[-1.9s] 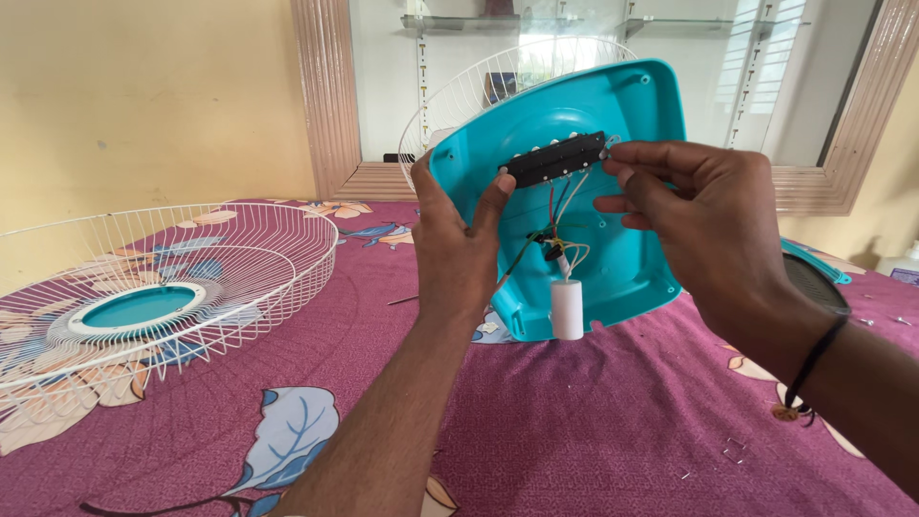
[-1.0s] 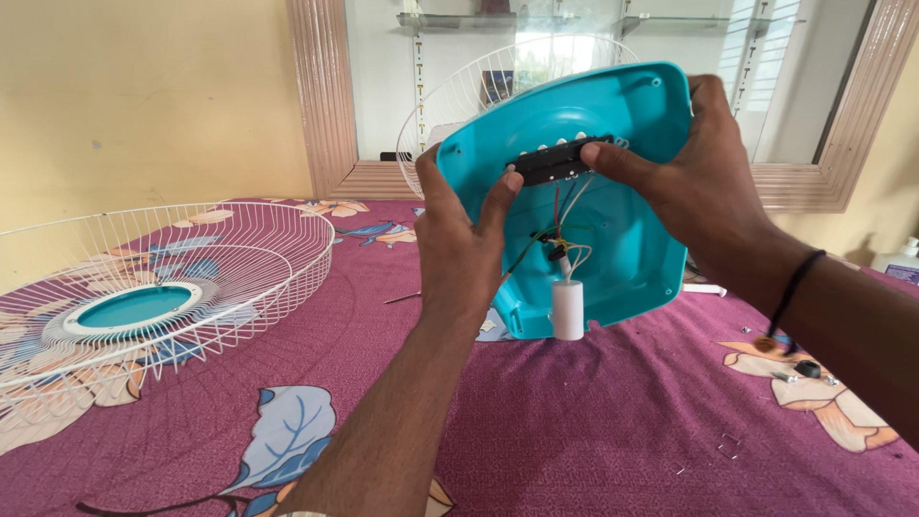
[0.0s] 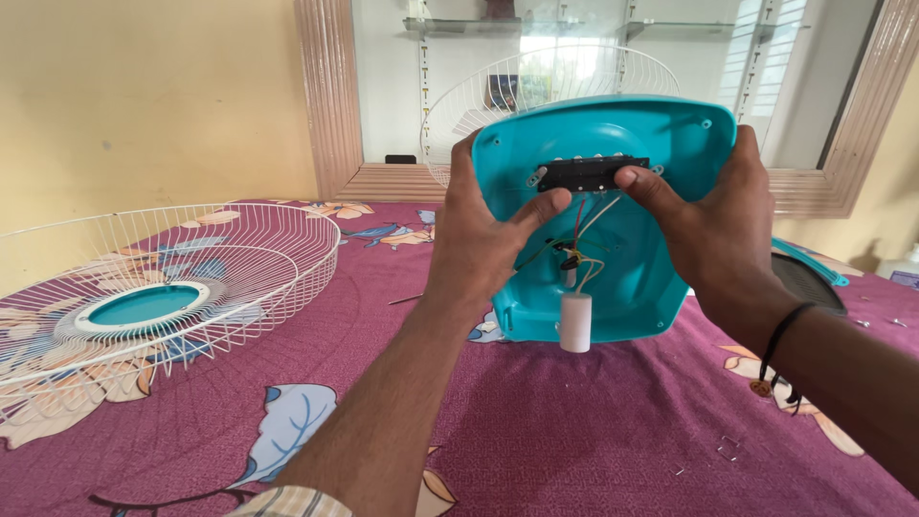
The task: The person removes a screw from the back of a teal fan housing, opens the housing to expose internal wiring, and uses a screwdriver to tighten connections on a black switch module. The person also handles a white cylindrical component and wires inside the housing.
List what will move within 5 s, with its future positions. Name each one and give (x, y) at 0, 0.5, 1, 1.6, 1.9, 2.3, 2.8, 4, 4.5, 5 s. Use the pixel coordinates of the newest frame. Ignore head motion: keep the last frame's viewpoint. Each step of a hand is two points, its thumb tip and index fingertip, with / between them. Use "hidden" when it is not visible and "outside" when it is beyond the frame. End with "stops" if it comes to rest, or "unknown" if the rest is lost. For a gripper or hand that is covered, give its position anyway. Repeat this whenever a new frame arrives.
teal table fan base housing: (597, 217) (594, 217) (582, 217) (573, 215) (583, 217) (585, 215) (583, 212) (579, 209) stops
black switch module: (592, 174) (592, 174) (579, 175) (567, 173) (580, 177) (583, 175) (581, 177) (575, 180) (574, 179) (565, 181)
small silver screw: hidden hidden hidden hidden hidden hidden hidden (785, 377) (788, 321) (636, 236)
left hand: (568, 199)/(493, 137) (567, 199)/(507, 137) (560, 191)/(521, 166) (550, 188)/(516, 159) (564, 189)/(527, 162) (568, 183)/(518, 159) (567, 192)/(503, 164) (564, 195)/(487, 173) (565, 192)/(484, 170) (554, 192)/(476, 174)
right hand: (619, 178)/(694, 154) (618, 178)/(689, 155) (604, 187)/(669, 153) (700, 293)/(705, 279) (761, 331)/(765, 335) (729, 327)/(726, 336) (661, 289)/(654, 292) (791, 378)/(802, 381) (794, 324)/(803, 330) (654, 224)/(653, 208)

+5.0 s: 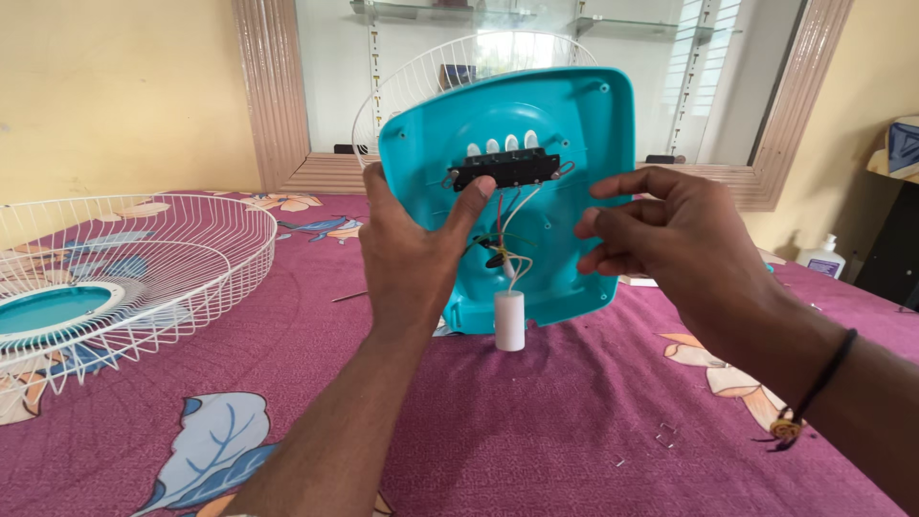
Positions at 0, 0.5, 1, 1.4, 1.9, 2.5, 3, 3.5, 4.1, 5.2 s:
teal table fan base housing: (517, 198) (517, 200) (517, 197) (521, 199) (518, 195) (534, 202) stops
black switch module: (507, 169) (508, 159) (508, 156) (512, 158) (510, 153) (528, 158) (527, 157) (529, 157) (529, 161) (536, 159)
small silver screw: (579, 227) (553, 177) (559, 164) (562, 167) (646, 121) (634, 152) (600, 155) (595, 152) stops
left hand: (494, 181)/(416, 162) (489, 169)/(409, 172) (492, 170)/(395, 176) (496, 172)/(408, 177) (492, 169)/(413, 180) (513, 173)/(422, 179) (511, 173)/(423, 181) (513, 173)/(425, 183) (512, 177)/(420, 186) (509, 189)/(477, 168)
right hand: (595, 215)/(596, 199) (567, 178)/(559, 180) (568, 166)/(560, 174) (567, 173)/(563, 171) (633, 127)/(644, 100) (632, 158)/(649, 154) (597, 167)/(605, 158) (602, 162)/(601, 155) (594, 165)/(593, 161) (598, 158)/(602, 168)

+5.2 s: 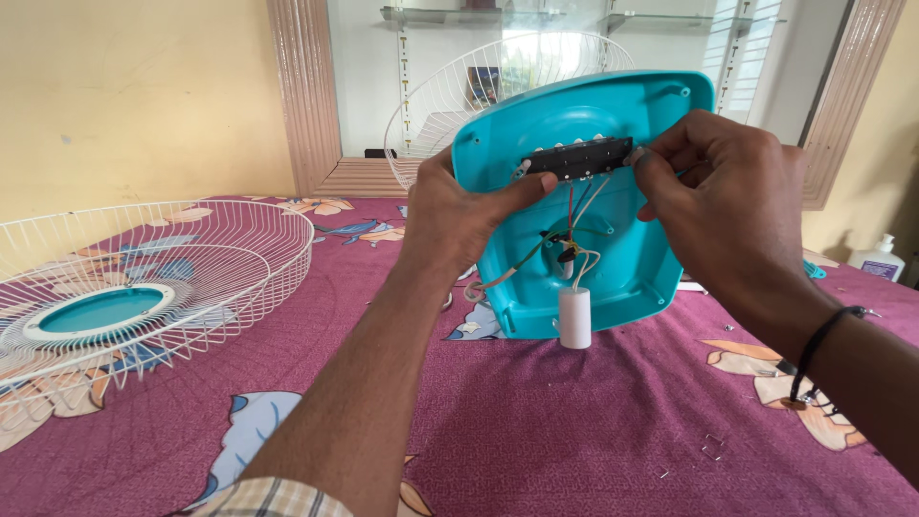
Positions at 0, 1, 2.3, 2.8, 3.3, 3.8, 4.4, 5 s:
black switch module: (577, 161) (587, 159) (591, 163) (593, 162) (596, 165) (599, 166) (596, 164) (584, 161)
small silver screw: (636, 149) (647, 154) (653, 158) (650, 157) (656, 158) (661, 160) (659, 160) (657, 154)
left hand: (551, 191)/(516, 170) (559, 191)/(533, 160) (561, 193)/(532, 156) (565, 195)/(530, 154) (568, 195)/(534, 152) (569, 199)/(533, 156) (565, 196)/(534, 156) (555, 189)/(531, 153)
right hand: (643, 159)/(647, 168) (645, 168)/(680, 143) (668, 154)/(661, 170) (651, 166)/(665, 173) (666, 161)/(658, 190) (651, 179)/(677, 180) (655, 176)/(665, 214) (787, 353)/(783, 349)

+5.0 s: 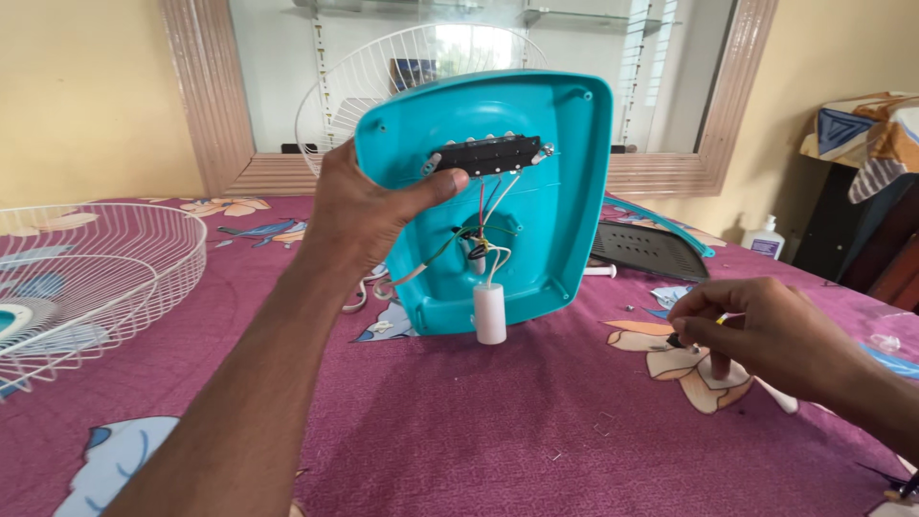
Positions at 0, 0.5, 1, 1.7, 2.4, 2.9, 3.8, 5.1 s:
teal table fan base housing: (487, 201) (481, 199) (489, 199) (497, 200) (503, 201) (505, 201) stops
black switch module: (487, 157) (481, 155) (485, 156) (486, 156) (504, 151) stops
small silver screw: hidden (652, 339) (566, 221) (445, 171) (444, 166) (447, 162) (448, 159) (460, 177)
left hand: (459, 185)/(435, 149) (460, 182)/(430, 131) (464, 185)/(426, 131) (463, 187)/(425, 138) (461, 188)/(420, 139) (461, 189)/(417, 132) (463, 186)/(421, 133) (470, 192)/(427, 137)
right hand: (682, 330)/(680, 326) (649, 336)/(649, 334) (580, 226)/(580, 244) (454, 177)/(452, 176) (440, 171)/(445, 174) (440, 168)/(453, 185) (440, 167)/(456, 193) (455, 185)/(482, 168)

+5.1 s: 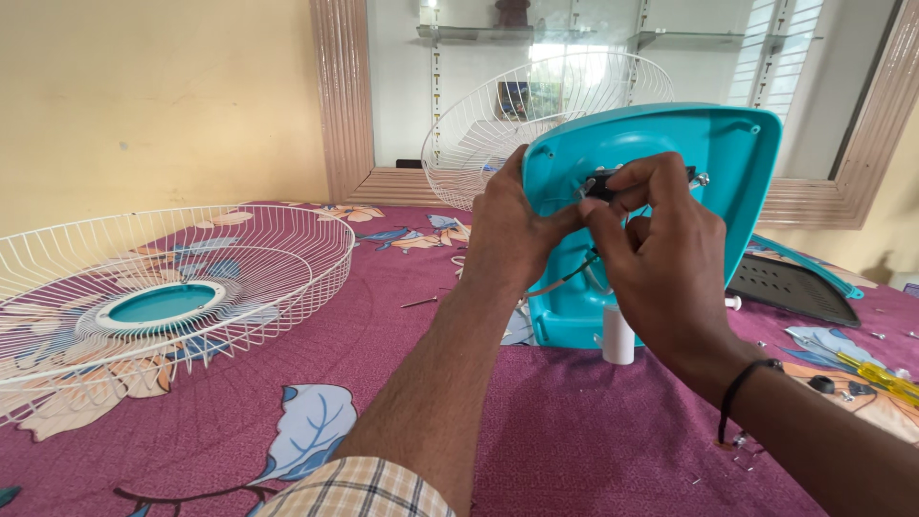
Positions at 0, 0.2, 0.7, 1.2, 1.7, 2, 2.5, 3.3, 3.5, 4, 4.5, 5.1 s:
teal table fan base housing: (640, 225) (641, 224) (641, 223) (642, 224) (639, 221) (638, 223) (642, 225) (642, 223) (643, 224) (636, 222) (629, 219) (624, 215)
small silver screw: (593, 197) (588, 202) (586, 185) (587, 182) (614, 197) (582, 191) (583, 193) (582, 193) (583, 191) (569, 190) stops
left hand: (602, 212)/(562, 159) (598, 212)/(558, 156) (598, 205)/(561, 160) (601, 206)/(563, 158) (611, 210)/(565, 162) (600, 206)/(565, 154) (595, 203)/(564, 162) (597, 208)/(561, 162) (594, 203)/(563, 160) (611, 208)/(565, 160) (598, 203)/(551, 158) (600, 200)/(542, 158)
right hand: (593, 205)/(622, 190) (586, 215)/(607, 195) (582, 190)/(605, 210) (583, 186)/(603, 197) (615, 203)/(636, 199) (588, 204)/(604, 193) (586, 204)/(621, 209) (588, 204)/(598, 204) (587, 199)/(599, 205) (630, 201)/(647, 211) (745, 293)/(761, 300) (783, 305)/(792, 333)

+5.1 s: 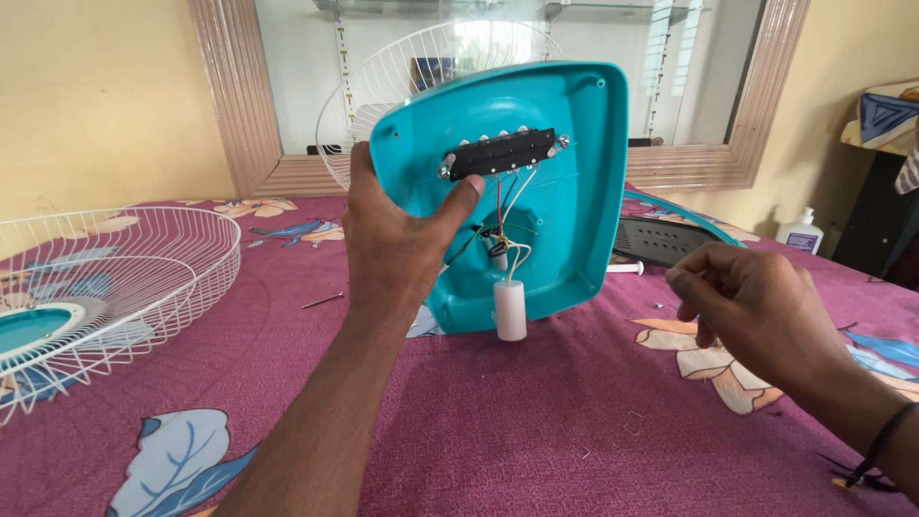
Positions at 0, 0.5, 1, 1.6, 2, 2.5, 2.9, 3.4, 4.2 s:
white cylindrical capacitor: (510, 310) (510, 310) (510, 310) (510, 310) (510, 310) (510, 310) (510, 305) (525, 271) (510, 320)
small silver screw: hidden (729, 347) (749, 338) (743, 330) (677, 293) hidden hidden hidden hidden
left hand: (478, 183)/(417, 141) (479, 188)/(413, 142) (479, 183)/(414, 147) (463, 188)/(408, 158) (435, 197)/(401, 159) (427, 213)/(389, 142) (433, 224)/(373, 131) (510, 254)/(377, 138) (498, 244)/(470, 249)
right hand: (670, 274)/(681, 299) (729, 271)/(730, 268) (761, 335)/(767, 332) (751, 324)/(751, 337) (693, 293)/(685, 287) (528, 307)/(516, 284) (512, 332)/(509, 326) (545, 279)/(529, 280) (554, 283)/(540, 299)

